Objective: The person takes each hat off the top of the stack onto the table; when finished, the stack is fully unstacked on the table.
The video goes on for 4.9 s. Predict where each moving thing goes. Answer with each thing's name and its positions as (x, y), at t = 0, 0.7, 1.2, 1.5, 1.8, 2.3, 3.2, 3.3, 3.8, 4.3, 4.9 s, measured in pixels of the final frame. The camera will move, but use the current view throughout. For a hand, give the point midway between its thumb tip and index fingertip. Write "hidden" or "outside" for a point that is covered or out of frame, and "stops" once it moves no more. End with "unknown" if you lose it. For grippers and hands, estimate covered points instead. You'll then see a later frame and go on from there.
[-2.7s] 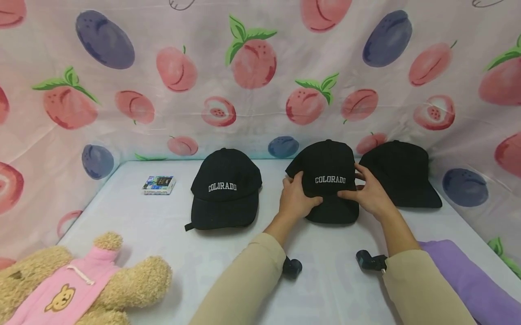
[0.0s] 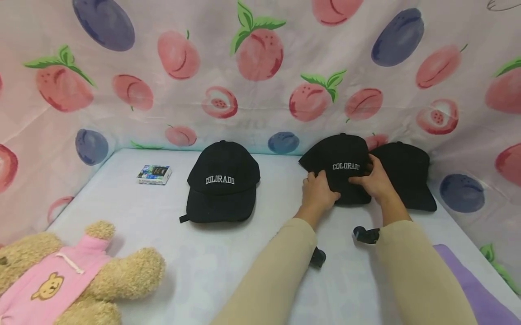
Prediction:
left hand: (331, 181) (331, 182) (325, 175) (322, 176) (318, 175) (307, 172) (267, 169) (262, 168) (235, 161) (209, 167) (210, 180)
right hand: (361, 166) (363, 166) (360, 159) (353, 154) (345, 153) (333, 152) unknown

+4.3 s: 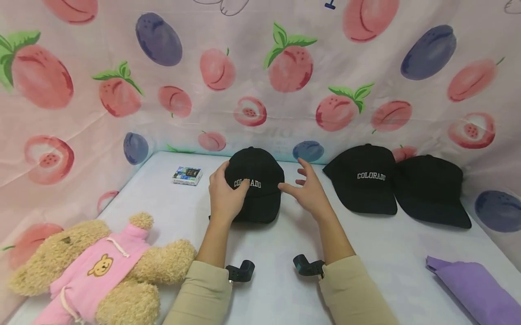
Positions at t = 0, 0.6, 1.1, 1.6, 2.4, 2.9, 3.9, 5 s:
black cap with white COLORADO lettering: (252, 183) (251, 184) (250, 183) (250, 181) (251, 175) (257, 169) (298, 160) (313, 171)
left hand: (239, 170) (238, 183) (242, 185) (243, 183) (244, 176) (251, 170) (290, 160) (304, 171)
right hand: (291, 170) (273, 182) (272, 183) (271, 182) (274, 175) (281, 169) (322, 163) unknown

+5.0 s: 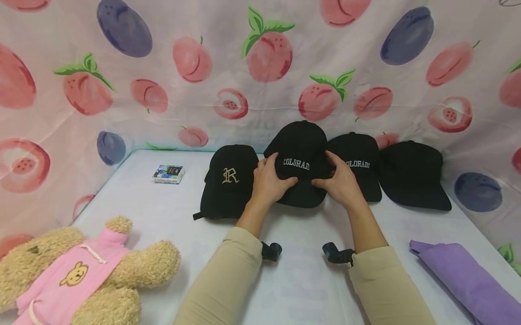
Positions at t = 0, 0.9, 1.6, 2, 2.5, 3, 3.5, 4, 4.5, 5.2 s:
black cap with white COLORADO lettering: (298, 163) (293, 168) (291, 168) (288, 166) (288, 165) (293, 166) stops
left hand: (288, 164) (283, 170) (280, 171) (278, 169) (280, 171) (284, 172) (285, 171) (285, 166) (280, 161) (260, 152)

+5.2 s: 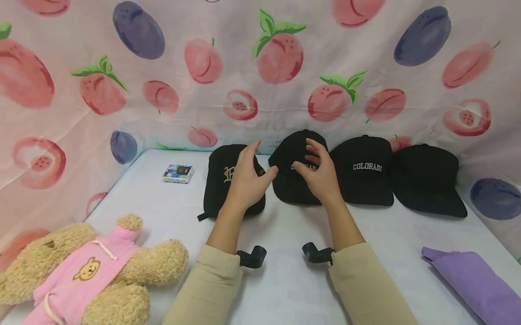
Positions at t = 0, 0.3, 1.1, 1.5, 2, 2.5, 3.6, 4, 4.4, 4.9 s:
left hand: (269, 153) (254, 151) (239, 153) (232, 157) (228, 164) (223, 173) (225, 181) (223, 179) (225, 176) (226, 169)
right hand: (302, 151) (293, 151) (278, 154) (274, 157) (267, 161) (261, 170) (257, 182) (255, 181) (257, 180) (257, 175)

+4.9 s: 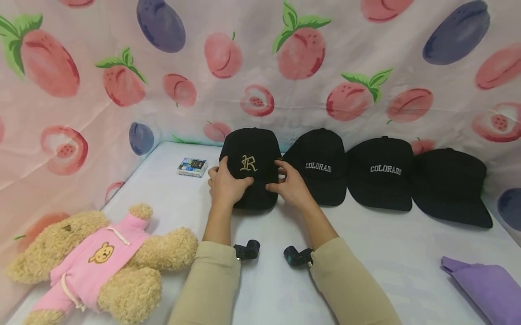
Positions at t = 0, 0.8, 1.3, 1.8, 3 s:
black cap with gold R emblem: (251, 168) (251, 160) (252, 158) (255, 158) (259, 158)
left hand: (240, 166) (241, 158) (241, 156) (244, 156) (249, 158)

